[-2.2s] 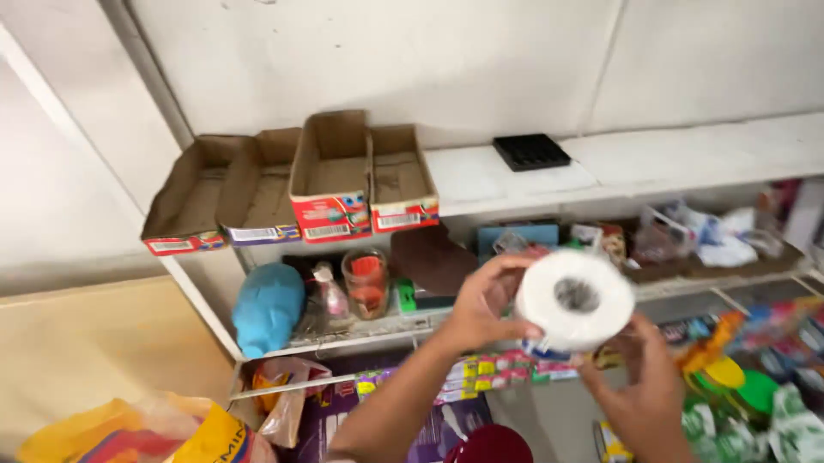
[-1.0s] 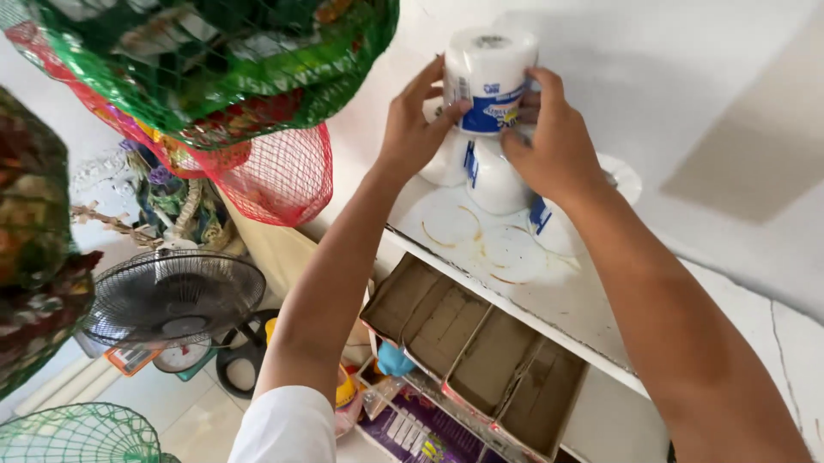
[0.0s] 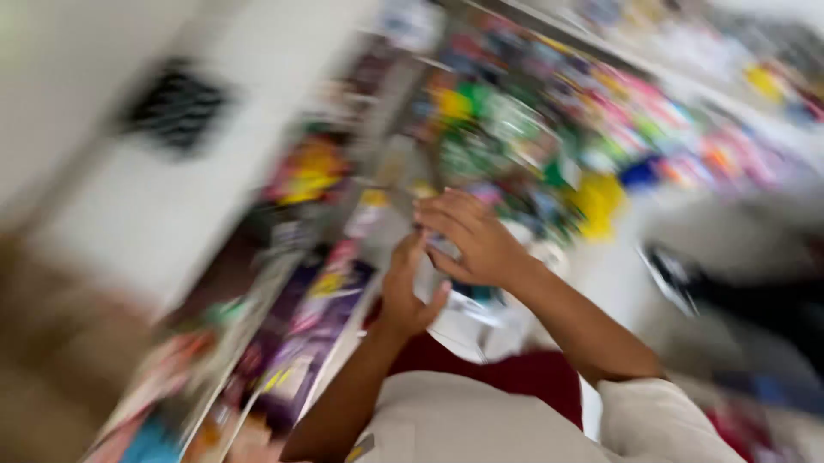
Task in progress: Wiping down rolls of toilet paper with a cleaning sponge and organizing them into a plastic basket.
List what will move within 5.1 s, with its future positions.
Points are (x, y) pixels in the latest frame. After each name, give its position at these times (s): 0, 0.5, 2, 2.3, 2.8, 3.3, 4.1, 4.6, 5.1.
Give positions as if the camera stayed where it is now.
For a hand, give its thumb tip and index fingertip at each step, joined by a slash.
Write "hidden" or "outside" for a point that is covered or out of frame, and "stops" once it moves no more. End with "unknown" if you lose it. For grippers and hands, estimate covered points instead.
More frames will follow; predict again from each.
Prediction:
blue and black striped cleaning sponge cloth: hidden (551, 300) (619, 299) (602, 305) (595, 289) (602, 297) (630, 304) (640, 308) (649, 311)
left hand: (445, 290)/(423, 240) (564, 292)/(559, 263) (602, 273)/(605, 239) (576, 272)/(570, 264) (586, 250)/(592, 247) (602, 293)/(608, 279) (606, 271)/(603, 252) (613, 298)/(624, 274) (615, 281)/(627, 280)
right hand: (419, 255)/(418, 224) (614, 339)/(637, 329) (647, 323)/(659, 326) (629, 320)/(644, 318) (606, 335)/(609, 312) (634, 335)/(619, 329) (646, 319)/(669, 310) (649, 321)/(681, 313) (668, 323)/(685, 316)

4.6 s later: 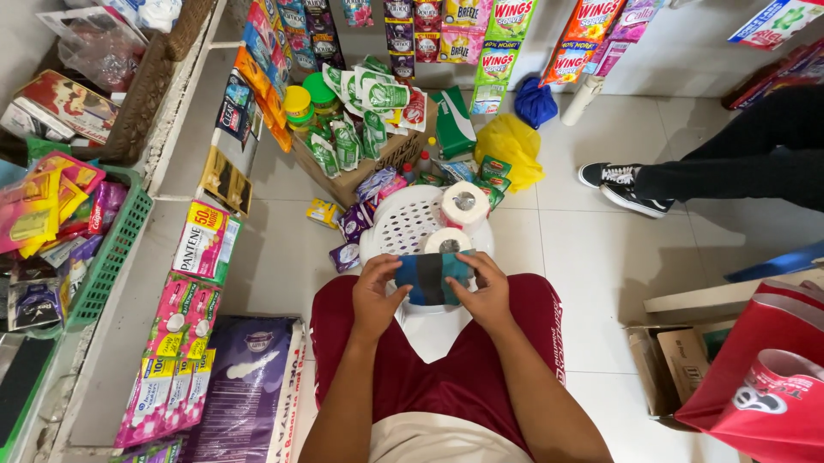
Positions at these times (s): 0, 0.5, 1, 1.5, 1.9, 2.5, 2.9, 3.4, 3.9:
blue and black striped cleaning sponge cloth: (431, 278) (435, 276) (439, 278) (451, 248) (451, 253) (455, 263) (453, 263) (451, 262) (451, 272)
left hand: (413, 285)/(402, 263) (400, 273)/(403, 267) (403, 268)/(408, 265) (426, 271)/(427, 267) (424, 273)/(424, 269) (452, 294)/(434, 257) (452, 291)/(449, 283) (436, 273)/(437, 269) (453, 291)/(437, 274)
right hand: (447, 279)/(456, 257) (457, 270)/(458, 258) (465, 262)/(466, 258) (486, 257)/(487, 256) (488, 265)/(487, 265) (485, 274)/(477, 275) (479, 277)/(472, 277) (482, 270)/(473, 268) (482, 269)/(475, 268)

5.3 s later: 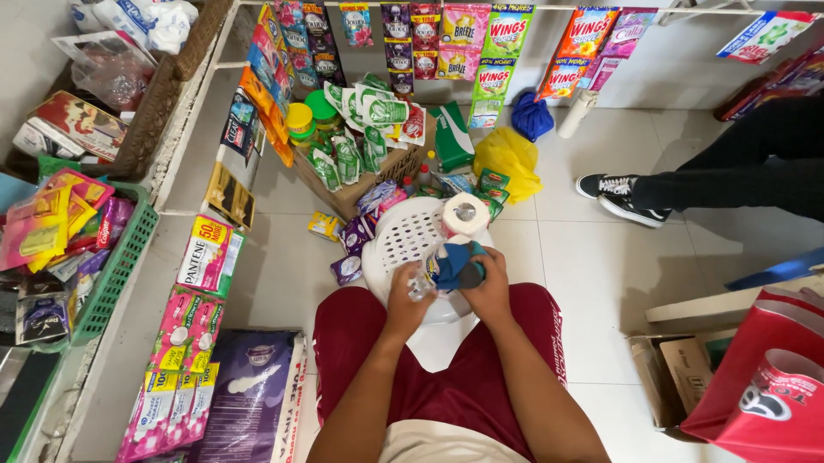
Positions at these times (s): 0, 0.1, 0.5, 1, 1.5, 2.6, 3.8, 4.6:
wrapped toilet paper roll with blue label: (429, 271) (429, 270) (428, 267) (430, 275) (414, 264) (403, 270) (404, 274) (405, 280)
blue and black striped cleaning sponge cloth: (457, 265) (457, 264) (460, 275) (473, 276) (434, 283) (426, 269) stops
left hand: (436, 292)/(421, 264) (430, 283)/(415, 262) (422, 274)/(415, 263) (429, 284)/(409, 261) (417, 274)/(401, 260) (403, 270)/(427, 268) (409, 269)/(433, 270) (406, 266)/(424, 273)
right hand: (453, 280)/(470, 262) (452, 281)/(470, 262) (460, 279)/(467, 267) (469, 274)/(467, 258) (444, 310)/(441, 262) (429, 295)/(437, 255) (427, 296)/(442, 249) (427, 298)/(445, 248)

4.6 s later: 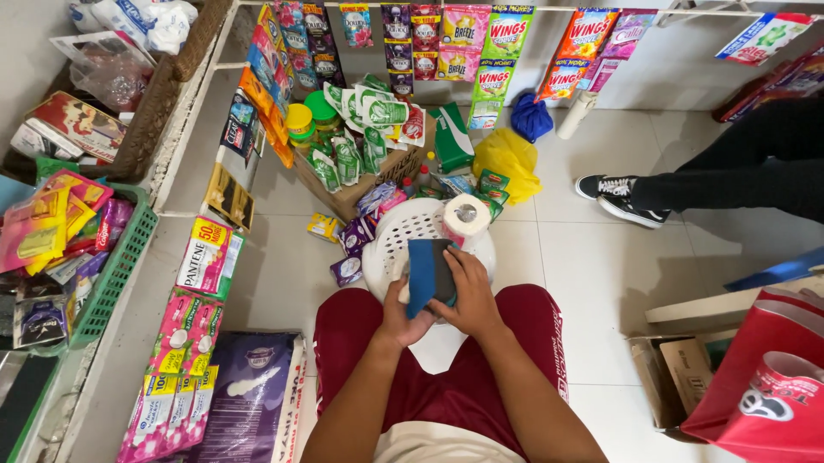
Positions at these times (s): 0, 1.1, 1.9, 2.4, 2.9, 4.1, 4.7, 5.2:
wrapped toilet paper roll with blue label: (404, 283) (415, 258) (432, 260) (425, 268) (424, 259) (441, 299) (432, 277) (490, 244)
blue and black striped cleaning sponge cloth: (430, 274) (416, 279) (418, 284) (426, 281) (431, 275) (451, 275) (450, 265) (487, 287)
white perforated plastic stool: (417, 235) (417, 235) (417, 235) (417, 235) (417, 235) (417, 235) (417, 235) (427, 262)
left hand: (405, 269)/(423, 276) (395, 273)/(412, 266) (407, 272)/(428, 275) (412, 271)/(434, 273) (409, 272)/(430, 269) (424, 274)/(445, 284) (406, 266)/(435, 270) (431, 295)/(401, 302)
right hand: (425, 301)/(444, 250) (430, 299)/(417, 271) (419, 306)/(418, 269) (419, 302)/(426, 265) (422, 298)/(431, 259) (460, 283)/(460, 269) (448, 289)/(450, 255) (485, 262)/(506, 246)

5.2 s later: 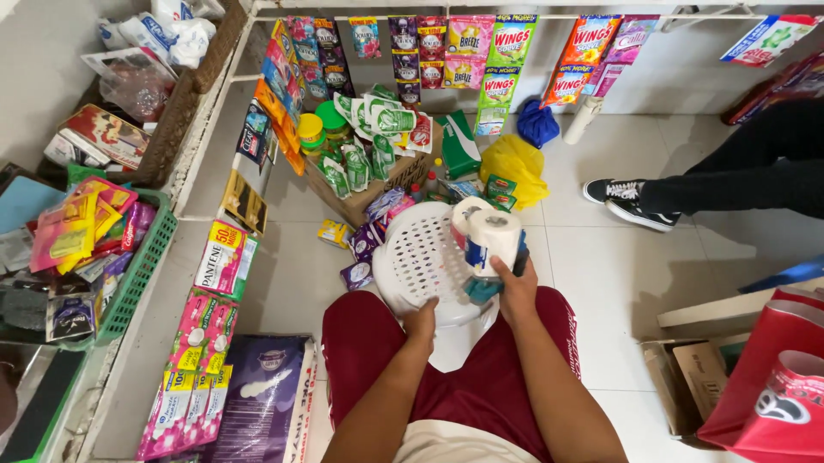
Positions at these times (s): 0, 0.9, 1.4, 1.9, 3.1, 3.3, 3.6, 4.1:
wrapped toilet paper roll with blue label: (492, 242) (466, 273) (441, 279) (443, 246) stops
blue and black striped cleaning sponge cloth: (489, 283) (502, 286) (514, 289) (450, 263) (439, 259) (444, 255) (461, 243) (455, 235)
white perforated plastic stool: (431, 261) (441, 300) stops
left hand: (435, 294)/(407, 302) (412, 299)/(412, 289) (414, 275)/(430, 271) (421, 253)/(434, 250) (434, 253)/(444, 260) (426, 251)/(438, 255) (430, 251)/(445, 252) (433, 247)/(447, 250)
right hand: (486, 259)/(507, 243) (468, 303)/(496, 267) (530, 277)/(526, 264) (450, 279)/(448, 250) (427, 265)/(442, 232) (440, 259)/(464, 225) (450, 263)/(447, 245) (457, 258)/(443, 240)

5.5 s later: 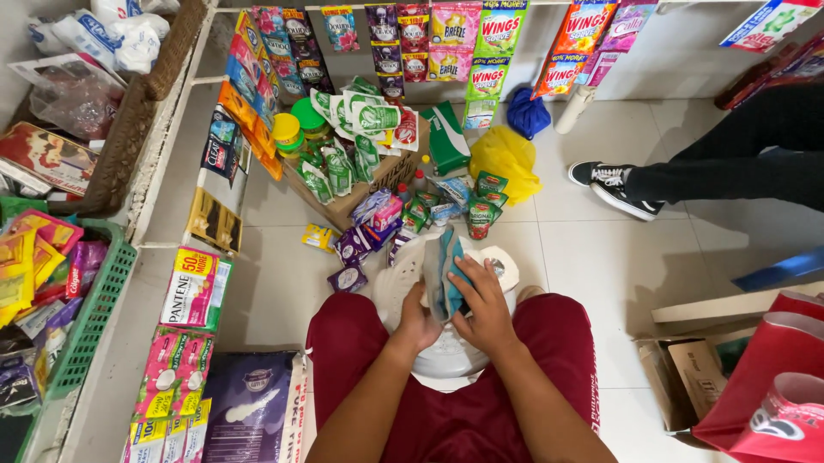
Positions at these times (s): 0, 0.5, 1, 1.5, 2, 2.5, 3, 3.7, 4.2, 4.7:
blue and black striped cleaning sponge cloth: (445, 274) (449, 277) (452, 275) (459, 271) (469, 276) (459, 271) (449, 281) stops
left hand: (419, 281)/(436, 277) (427, 280)/(440, 277) (426, 280)/(439, 276) (423, 279)/(439, 271) (421, 271)/(441, 268) (432, 274)/(413, 260) (424, 278)/(424, 264) (412, 271)/(425, 275) (407, 272)/(423, 266) (415, 280)/(427, 275)
right hand: (448, 300)/(446, 271) (449, 303)/(452, 275) (457, 299)/(459, 269) (456, 294)/(464, 258) (445, 305)/(472, 255) (442, 311)/(452, 261) (438, 309)/(442, 272) (434, 306)/(445, 269) (430, 308)/(452, 261) (424, 318)/(447, 264)

